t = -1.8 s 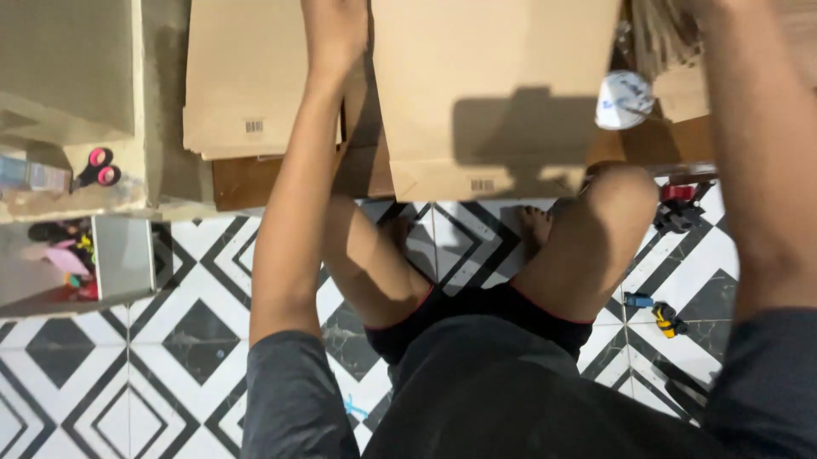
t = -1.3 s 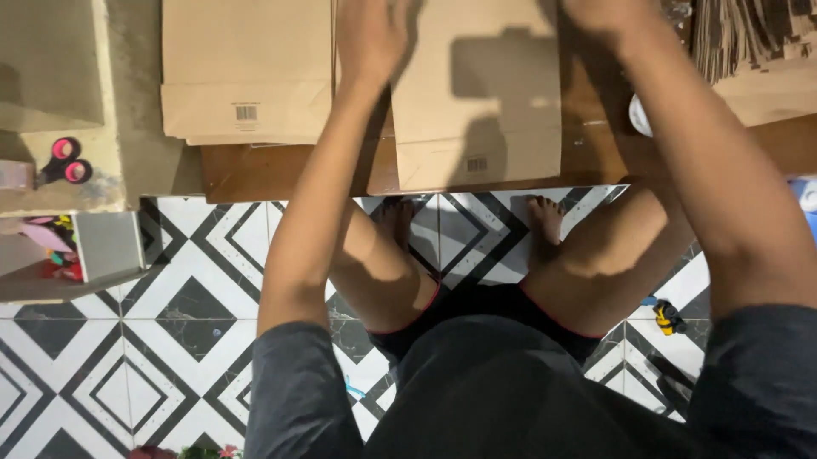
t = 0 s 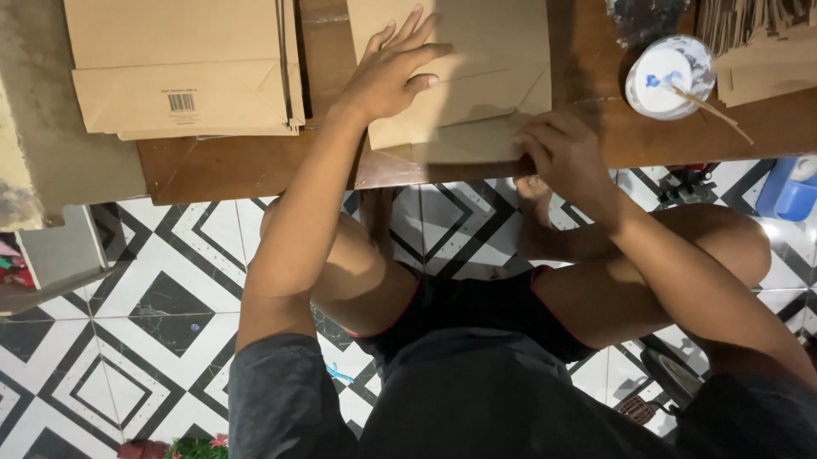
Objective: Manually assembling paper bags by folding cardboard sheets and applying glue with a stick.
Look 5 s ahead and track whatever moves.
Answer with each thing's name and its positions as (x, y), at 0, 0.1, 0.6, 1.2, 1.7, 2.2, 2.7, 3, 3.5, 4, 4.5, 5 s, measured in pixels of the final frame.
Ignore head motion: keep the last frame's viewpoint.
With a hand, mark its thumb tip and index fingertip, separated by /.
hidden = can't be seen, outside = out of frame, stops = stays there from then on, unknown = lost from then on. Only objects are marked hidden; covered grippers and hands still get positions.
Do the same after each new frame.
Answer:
brown paper bag: (453, 64) (456, 66) (455, 65) (454, 60) (459, 60) (453, 65) (456, 70) (457, 67) (456, 78) (459, 80) stops
thin blue-tipped glue stick: (680, 92) (680, 92) (680, 92) (680, 92) (680, 92) (692, 94) (704, 80) (720, 64) (573, 69) (561, 45) (562, 49) (472, 62)
left hand: (437, 86)/(452, 49) (437, 83)/(457, 54) (501, 149)/(510, 155) (485, 157)/(506, 105) (502, 163)/(513, 111) (504, 164)/(513, 110) (500, 165)/(513, 114) (498, 171)/(512, 113) (488, 170)/(510, 119) (490, 178)/(514, 121) (493, 180)/(513, 124) (503, 174)/(512, 119)
right hand: (524, 141)/(520, 138) (519, 142)/(522, 135) (513, 128)/(502, 109) (538, 143)/(534, 69) (701, 139)/(729, 109) (735, 107)/(744, 102) (750, 75)/(758, 74) (789, 63)/(796, 64) (617, 59)/(623, 69) (600, 28)/(613, 33) (600, 28)/(611, 35) (505, 53)/(530, 67)

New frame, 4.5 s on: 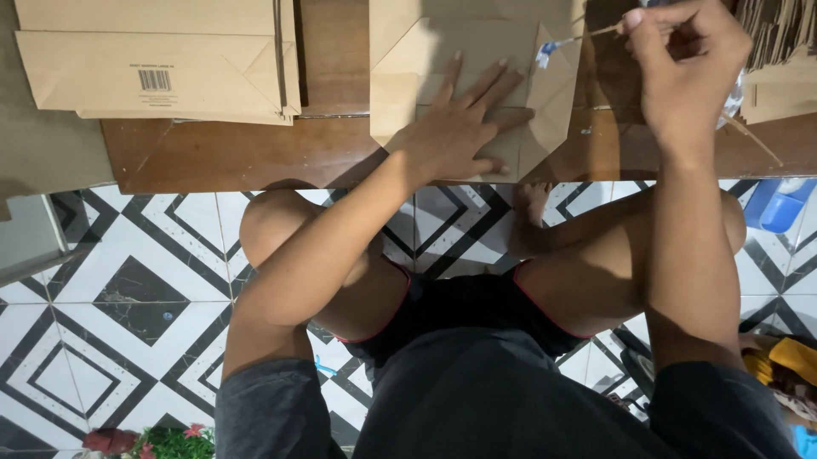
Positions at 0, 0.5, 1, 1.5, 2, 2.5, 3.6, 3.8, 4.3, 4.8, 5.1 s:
brown paper bag: (475, 61) (477, 62) (479, 52) (478, 50) (482, 48) (482, 43) stops
thin blue-tipped glue stick: (590, 34) (493, 40) (425, 56) (430, 58) (429, 70) (434, 50) (434, 60) (443, 41) (439, 73) (441, 65) (436, 64)
left hand: (499, 170)/(525, 111) (512, 164)/(526, 106) (509, 161)/(511, 104) (510, 162)/(511, 107) (512, 159)/(504, 105) (514, 162)/(509, 113) (520, 161)/(513, 110) (522, 166)/(524, 99) (522, 166)/(520, 111) (521, 165)/(524, 107) (523, 165)/(524, 106)
right hand: (635, 15)/(647, 24) (534, 33)/(561, 51) (455, 55)/(468, 59) (463, 71)/(461, 49) (459, 89)/(456, 79) (466, 76)/(459, 68) (466, 79)/(459, 69) (475, 56)/(470, 46) (477, 77)/(466, 70) (481, 74)/(471, 63) (472, 70)/(469, 62)

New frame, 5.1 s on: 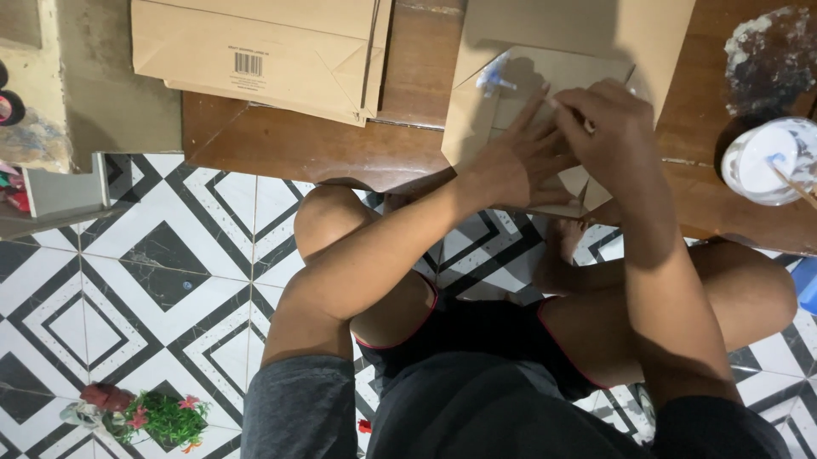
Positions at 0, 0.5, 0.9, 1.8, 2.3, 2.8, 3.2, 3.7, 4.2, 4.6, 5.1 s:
thin blue-tipped glue stick: (525, 91) (505, 99) (496, 102) (513, 96) (535, 90) (537, 94) (536, 95) (540, 79) (547, 69) (553, 67) (678, 100)
left hand: (581, 204)/(592, 147) (578, 197)/(580, 136) (578, 193)/(583, 131) (574, 201)/(579, 137) (575, 203)/(585, 143) (577, 204)/(594, 143) (579, 204)/(588, 148) (580, 204)/(590, 147) (579, 204)/(588, 148) (581, 205)/(595, 145) (566, 206)/(589, 151)
right hand: (559, 104)/(558, 96) (536, 120)/(533, 112) (531, 121)/(525, 114) (545, 111)/(540, 99) (563, 108)/(560, 100) (568, 103)/(567, 96) (570, 104)/(565, 96) (570, 93)/(568, 84) (578, 88)/(573, 75) (586, 89)/(583, 73) (735, 100)/(730, 84)

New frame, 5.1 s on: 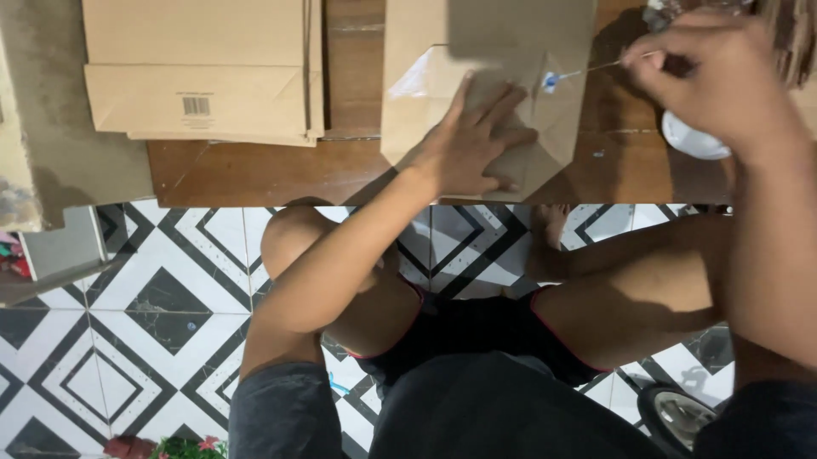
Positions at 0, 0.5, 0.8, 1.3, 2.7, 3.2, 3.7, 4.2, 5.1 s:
thin blue-tipped glue stick: (591, 69) (587, 72) (577, 91) (583, 59) (583, 74) (586, 76) (591, 82) (594, 84) (581, 91)
left hand: (520, 189)/(531, 133) (516, 179)/(524, 147) (501, 151)/(530, 96) (498, 140)/(523, 79) (506, 145)/(520, 99) (503, 145)/(519, 98) (502, 144)/(518, 99) (500, 145)/(516, 100) (499, 144)/(507, 108)
right hand: (643, 57)/(634, 44) (630, 67)/(629, 53) (620, 93)/(613, 73) (629, 65)/(625, 50) (633, 61)/(635, 56) (630, 65)/(630, 53) (633, 78)/(628, 63) (634, 83)/(630, 68) (613, 82)/(611, 69)

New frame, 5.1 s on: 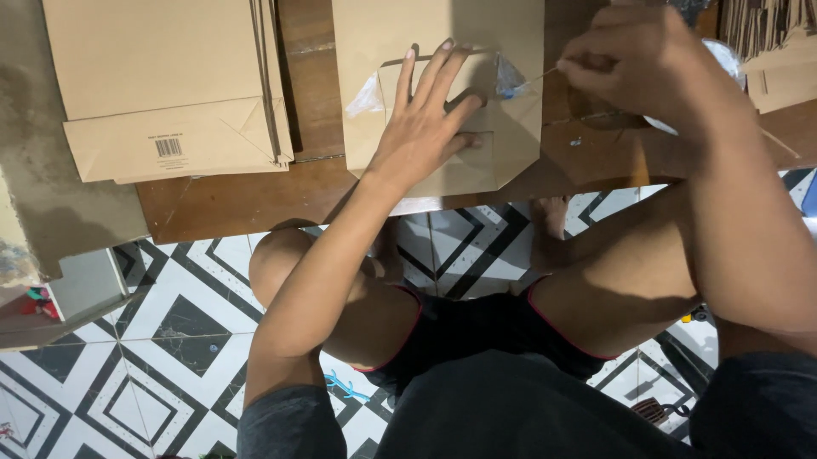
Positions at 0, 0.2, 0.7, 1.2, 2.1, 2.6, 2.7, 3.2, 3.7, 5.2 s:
thin blue-tipped glue stick: (543, 77) (544, 73) (556, 78) (560, 70) (560, 72) (559, 72) (563, 82) (566, 79) (564, 76) (558, 71)
left hand: (472, 141)/(473, 104) (474, 141)/(473, 104) (472, 141)/(475, 103) (485, 177)/(483, 102) (470, 189)/(480, 113) stops
right hand: (574, 62)/(570, 50) (578, 60)/(572, 46) (594, 65)/(588, 51) (604, 62)/(600, 49) (602, 53)/(604, 46) (597, 54)/(594, 43) (603, 68)/(600, 58) (608, 69)/(603, 58) (604, 63)/(599, 52) (595, 60)/(591, 47)

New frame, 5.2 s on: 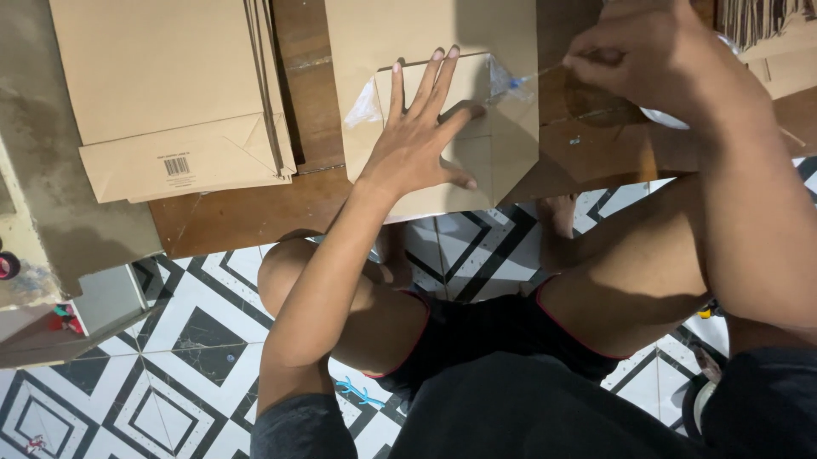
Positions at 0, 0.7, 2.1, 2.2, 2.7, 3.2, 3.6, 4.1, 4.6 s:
brown paper bag: (435, 83) (434, 84) (417, 89) (415, 88) (416, 66) (424, 61) (421, 62) (432, 59) (439, 60)
thin blue-tipped glue stick: (549, 70) (557, 78) (644, 62) (663, 73) (673, 92) (689, 109) stops
left hand: (471, 191)/(473, 115) (471, 192)/(471, 117) (459, 173)/(486, 94) (458, 164)/(492, 93) (457, 163)/(471, 117) (465, 160)/(475, 121) (473, 163)/(474, 122) (450, 159)/(493, 115) (474, 161)/(492, 129)
right hand: (586, 57)/(580, 44) (599, 71)/(593, 55) (716, 40)/(729, 33) (718, 47)/(733, 39) (697, 80)/(705, 60) (694, 54)/(711, 41) (579, 98)/(583, 94) (514, 134)/(515, 104) (517, 140)/(518, 110)

